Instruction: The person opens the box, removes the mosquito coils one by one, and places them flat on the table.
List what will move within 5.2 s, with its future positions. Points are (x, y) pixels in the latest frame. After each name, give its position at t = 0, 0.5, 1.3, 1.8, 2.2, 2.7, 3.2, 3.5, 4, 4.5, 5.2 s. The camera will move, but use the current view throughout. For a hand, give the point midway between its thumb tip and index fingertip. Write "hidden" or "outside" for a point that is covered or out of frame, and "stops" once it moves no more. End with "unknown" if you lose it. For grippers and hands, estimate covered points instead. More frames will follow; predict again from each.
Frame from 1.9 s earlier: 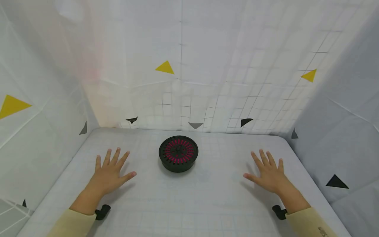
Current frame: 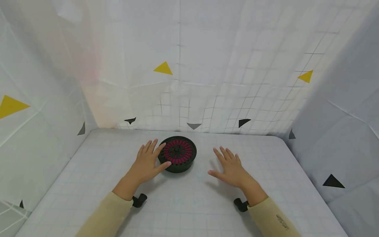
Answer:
black slotted round lid: (177, 151) (177, 151) (177, 151) (177, 151) (177, 151) (178, 151) (178, 150) (176, 150) (175, 150) (168, 149) (153, 147)
left hand: (171, 153) (178, 149) (182, 146) (182, 146) (182, 147) (182, 147) (181, 146) (180, 145) (177, 145) (171, 144) (154, 142)
right hand: (215, 160) (207, 159) (199, 156) (197, 155) stops

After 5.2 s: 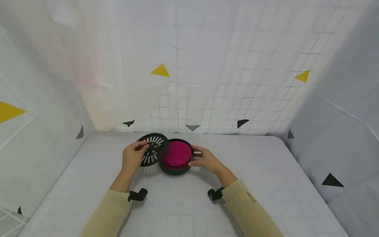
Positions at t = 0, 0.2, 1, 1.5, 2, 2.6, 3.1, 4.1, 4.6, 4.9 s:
black slotted round lid: (151, 149) (144, 149) (120, 149) (111, 149) (104, 150) (101, 152) (99, 152) stops
left hand: (153, 144) (146, 144) (120, 145) (111, 144) (103, 145) (102, 147) (100, 148) (99, 148) (105, 146) (113, 146)

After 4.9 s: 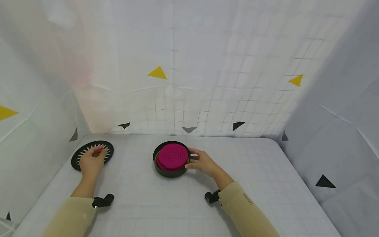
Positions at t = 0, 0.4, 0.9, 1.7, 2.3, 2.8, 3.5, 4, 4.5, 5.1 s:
left hand: (108, 148) (122, 148) (137, 149) (157, 148) (167, 147) (170, 145) (174, 147) stops

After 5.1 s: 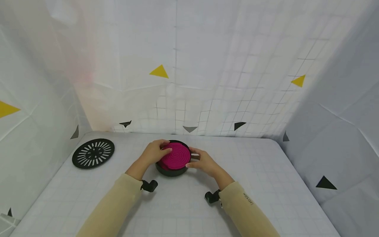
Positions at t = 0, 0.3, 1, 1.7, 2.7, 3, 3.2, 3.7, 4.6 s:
magenta mosquito coil: (176, 155) (176, 155) (176, 154) (176, 154) (173, 152) (170, 151) (167, 150) (155, 146) (136, 146)
left hand: (175, 146) (175, 144) (174, 145) (173, 147) (169, 147) (165, 146) (161, 146) (149, 144) (128, 146)

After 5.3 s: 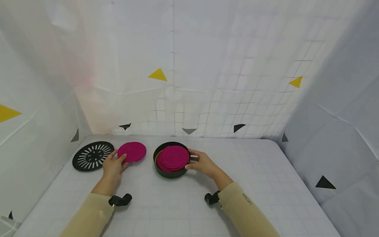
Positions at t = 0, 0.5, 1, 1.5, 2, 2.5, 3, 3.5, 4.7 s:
left hand: (125, 152) (126, 154) (126, 157) (126, 159) (125, 160) (125, 162) (126, 160) (131, 158) (155, 153)

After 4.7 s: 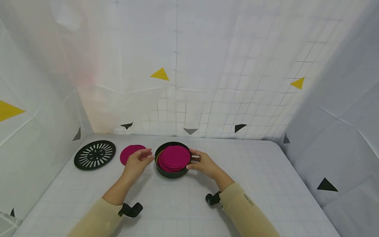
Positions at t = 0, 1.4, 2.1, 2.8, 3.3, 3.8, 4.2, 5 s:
left hand: (156, 153) (173, 147) (174, 148) (174, 148) (172, 144) (174, 146) (174, 146) (173, 149)

